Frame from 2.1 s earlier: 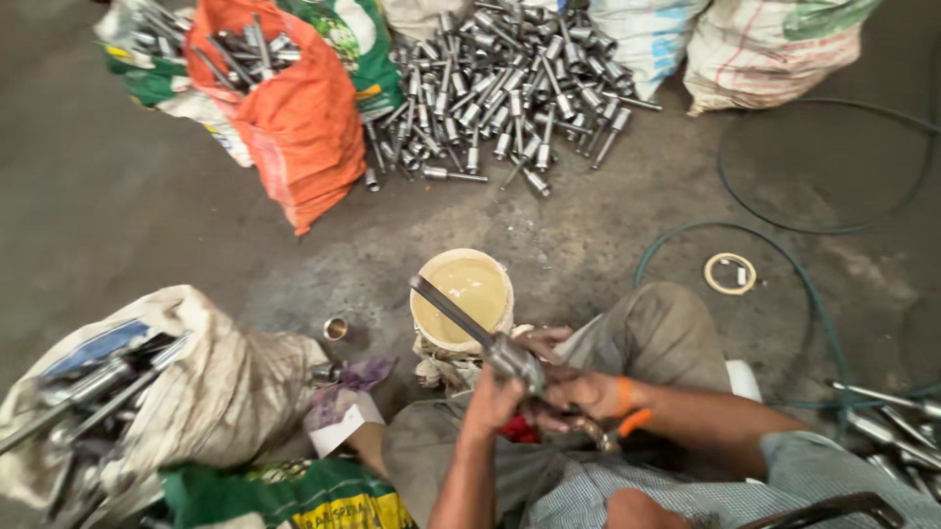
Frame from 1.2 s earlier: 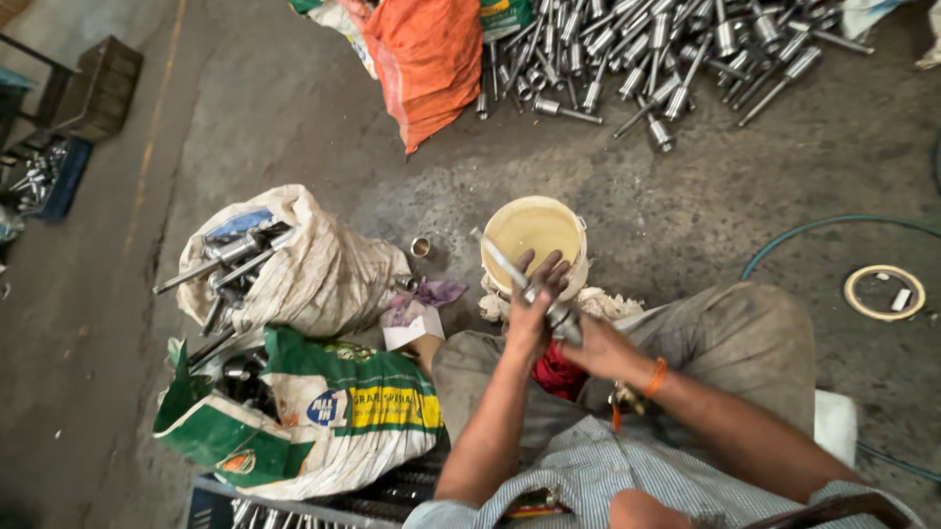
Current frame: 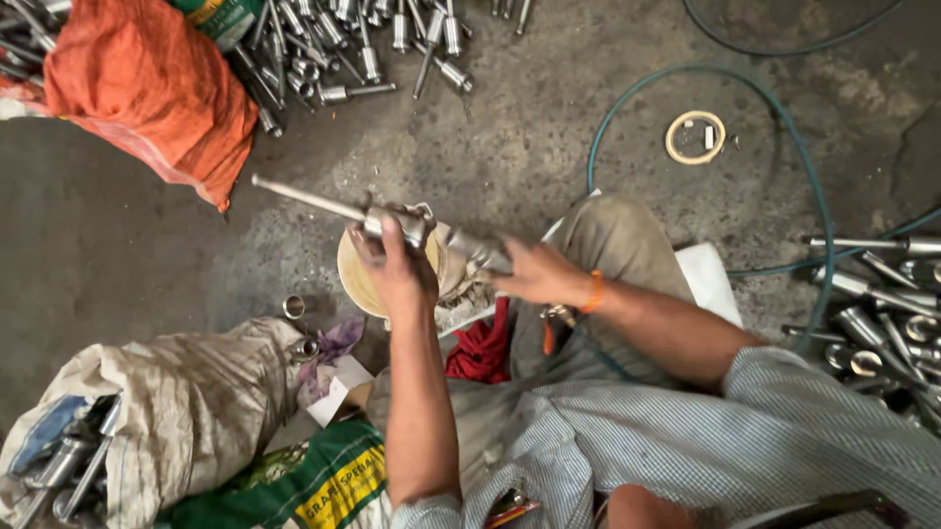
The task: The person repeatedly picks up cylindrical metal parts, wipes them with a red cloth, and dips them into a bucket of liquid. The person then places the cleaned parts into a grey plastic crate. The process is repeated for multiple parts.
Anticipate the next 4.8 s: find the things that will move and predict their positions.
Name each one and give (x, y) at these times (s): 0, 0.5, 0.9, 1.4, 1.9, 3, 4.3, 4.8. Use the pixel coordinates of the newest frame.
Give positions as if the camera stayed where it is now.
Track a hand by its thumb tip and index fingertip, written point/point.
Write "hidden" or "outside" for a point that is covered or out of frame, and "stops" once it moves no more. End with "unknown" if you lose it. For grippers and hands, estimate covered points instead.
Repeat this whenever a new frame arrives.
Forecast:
steel cylindrical part with long stem: (357, 215) (435, 142) hidden hidden hidden hidden hidden hidden
air hose with steel nozzle and orange valve: (478, 251) (535, 173) (524, 171) (562, 154) hidden (524, 202) (502, 417) (501, 407)
left hand: (396, 220)/(374, 200) (452, 125)/(433, 117) (408, 119)/(363, 94) (378, 446)/(365, 426) outside outside (347, 489)/(347, 455) (367, 492)/(348, 460)
right hand: (489, 277)/(493, 230) (516, 205)/(524, 192) (508, 201)/(516, 187) (543, 191)/(553, 194) (584, 242)/(593, 242) (524, 227)/(546, 225) (514, 442)/(490, 413) (512, 432)/(489, 404)

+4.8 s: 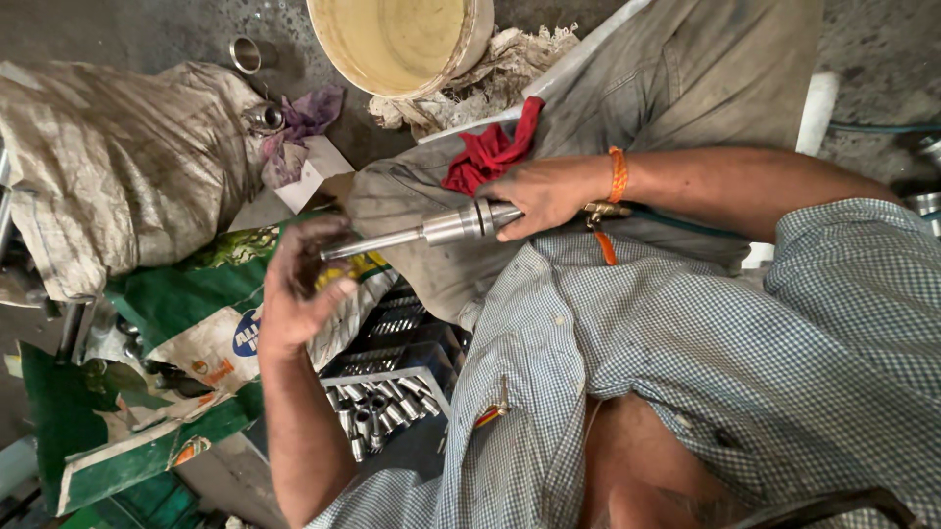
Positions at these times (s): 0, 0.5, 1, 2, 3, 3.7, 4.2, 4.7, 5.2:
steel cylindrical part with long stem: (418, 234) (409, 206) outside (523, 88) (444, 60) (438, 53) (438, 46) (412, 107) (450, 99)
air hose with steel nozzle and orange valve: (500, 215) (497, 200) (549, 4) (592, 154) (515, 113) (505, 103) (517, 106) (486, 173) (523, 164)
left hand: (352, 279)/(329, 244) (319, 247)/(271, 209) (601, 201)/(601, 167) (566, 138)/(593, 149) (493, 84)/(543, 68) (478, 68)/(534, 53) (476, 94)/(529, 65) (477, 154)/(474, 129) (514, 135)/(516, 127)
right hand: (509, 242)/(486, 209) (500, 230)/(475, 197) (525, 39)/(533, 40) (604, 168)/(605, 164) (552, 174)/(526, 104) (539, 172)/(517, 95) (550, 150)/(539, 84) unknown

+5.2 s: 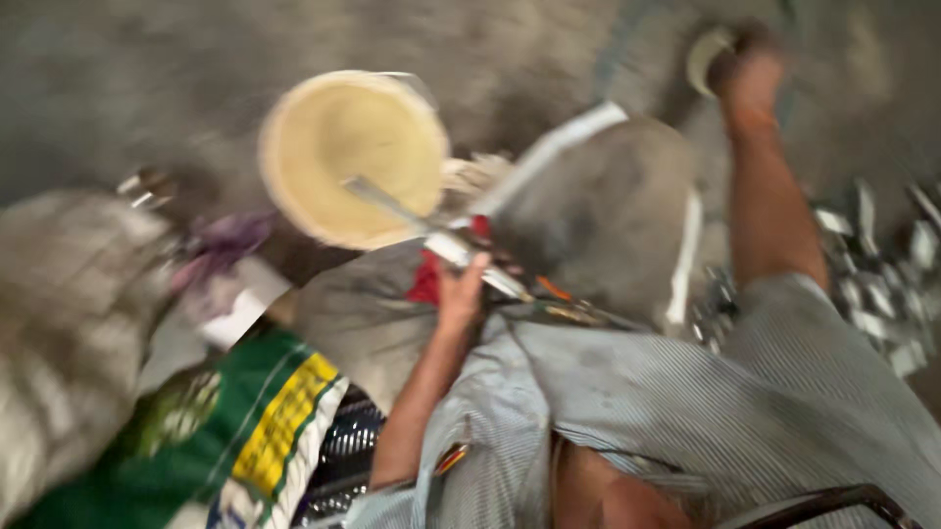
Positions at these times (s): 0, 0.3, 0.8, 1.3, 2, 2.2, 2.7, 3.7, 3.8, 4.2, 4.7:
steel cylindrical part with long stem: (418, 225) (431, 211) (430, 211) (430, 208) (430, 207) (434, 203) (441, 199) (447, 191) stops
air hose with steel nozzle and orange valve: (494, 276) (505, 259) (505, 259) (502, 258) (503, 254) (506, 247) (497, 234) (498, 231) (496, 233) (492, 232) (492, 226)
small white chalk piece: hidden hidden (700, 5) (658, 30) (659, 28) (607, 60) (396, 140) (416, 143) (412, 140) (388, 155) (408, 158)
left hand: (485, 255)/(479, 242) (489, 236)/(490, 222) (483, 233)/(494, 224) (482, 232)/(494, 222) (481, 231)/(493, 219) (491, 225)/(492, 212) (501, 218)/(490, 204) (507, 209)/(493, 200) (504, 214)/(494, 204) (502, 214)/(493, 201) (504, 206)/(490, 202)
right hand: (715, 29)/(725, 3) (738, 4)/outside (693, 18)/(689, 1) (650, 45)/(650, 35) (645, 43)/(643, 33) (591, 80)/(599, 54) (370, 160)/(366, 149) (390, 175)/(389, 164) (386, 162)/(383, 153) (361, 181)/(355, 173) (382, 187)/(377, 176)

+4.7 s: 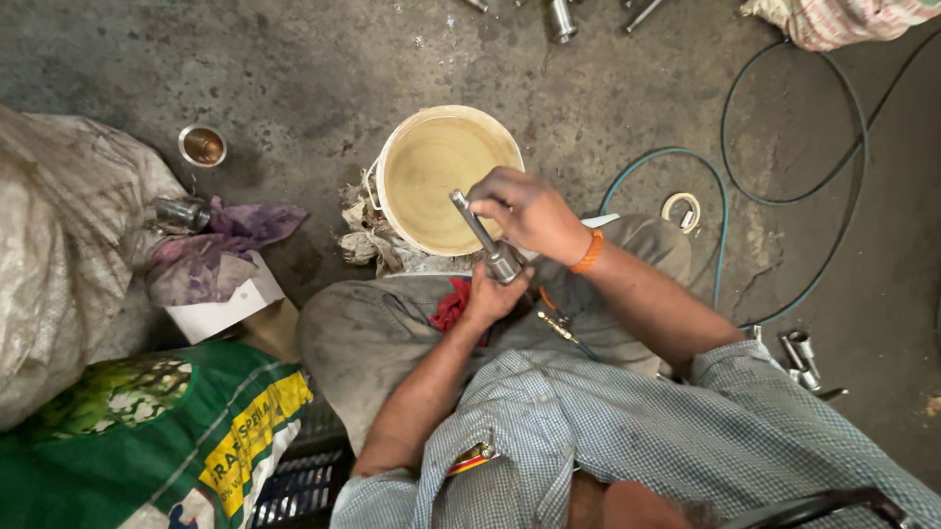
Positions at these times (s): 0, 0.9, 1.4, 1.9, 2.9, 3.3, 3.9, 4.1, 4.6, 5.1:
steel cylindrical part with long stem: (488, 244) (489, 241) (465, 251) (464, 248) (567, 318) (539, 209) (568, 209) (587, 223) (834, 408) hidden
air hose with steel nozzle and orange valve: (519, 282) (520, 282) (517, 308) (519, 307) (617, 376) (555, 268) (581, 284) (579, 287) (787, 406) (826, 441)
small white chalk piece: (469, 204) hidden hidden hidden (690, 217) stops
left hand: (535, 267)/(522, 261) (533, 258)/(515, 252) (525, 269)/(507, 257) (508, 266)/(500, 270) (611, 394)/(622, 344) (552, 259)/(536, 225) (581, 287)/(552, 196) (625, 297)/(620, 205) (588, 295)/(570, 252) (533, 277)/(511, 243)
right hand: (476, 207)/(474, 197) (505, 212)/(492, 195) (712, 204)/(710, 191) unknown

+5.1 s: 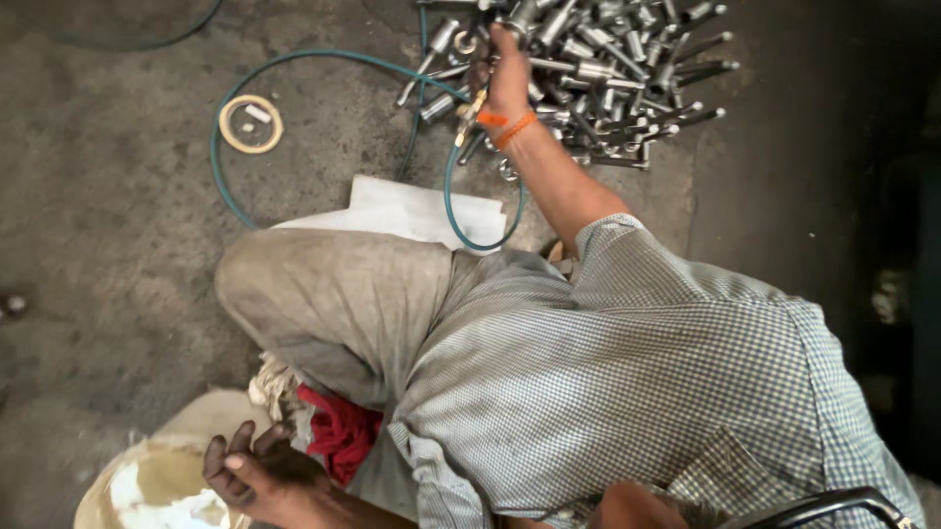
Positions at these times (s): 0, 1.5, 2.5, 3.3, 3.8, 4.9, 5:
air hose with steel nozzle and orange valve: (496, 47) (224, 293) (330, 482) (334, 453) (333, 457) (276, 459) (235, 455)
left hand: (232, 462)/(216, 446) outside/(509, 524) outside outside outside outside outside
right hand: outside/(482, 25) (157, 300)/(189, 299) (359, 464)/(325, 468) (367, 457)/(343, 466) (365, 463)/(335, 479) (306, 469)/(287, 476) (259, 466)/(263, 456)

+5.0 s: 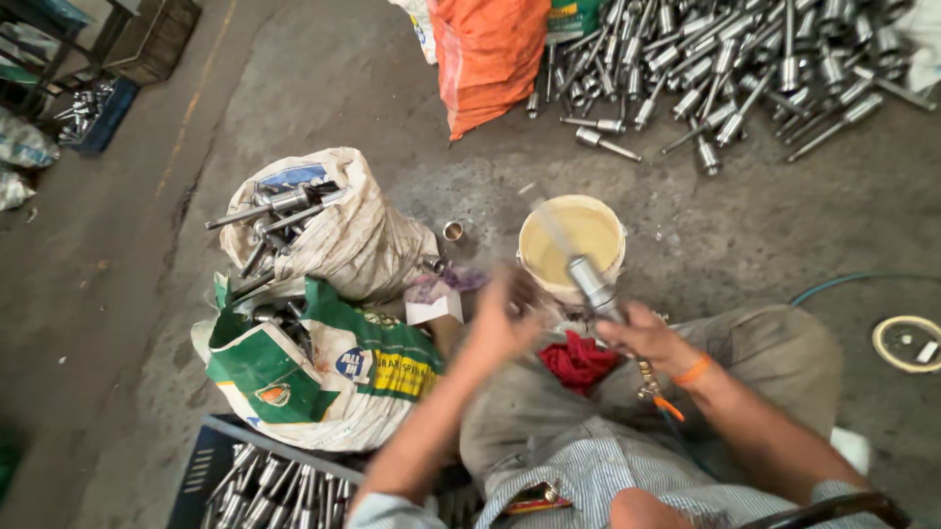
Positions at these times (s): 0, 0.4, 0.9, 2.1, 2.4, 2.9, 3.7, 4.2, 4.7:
steel cylindrical part with long stem: (568, 250) (714, 236) (712, 262) (600, 288) (596, 286) (592, 284) (598, 279) (608, 276) (599, 262)
air hose with steel nozzle and orange valve: (606, 307) (693, 302) (715, 338) (635, 334) (630, 328) (625, 324) (644, 306) (662, 300) (653, 281)
left hand: (555, 311)/(535, 284) (670, 416)/(668, 392) (676, 376)/(677, 365) (621, 309)/(661, 311) (616, 305)/(659, 309) (611, 300)/(659, 307) (613, 294)/(659, 301) (631, 303)/(671, 310) (623, 291)/(656, 285)
right hand: (596, 323)/(592, 323) (671, 299)/(673, 305) (689, 350)/(698, 348) (658, 396)/(640, 344) (652, 391)/(636, 339) (643, 387)/(628, 331) (670, 324)/(664, 314) (702, 295)/(666, 300) (705, 277)/(678, 283)

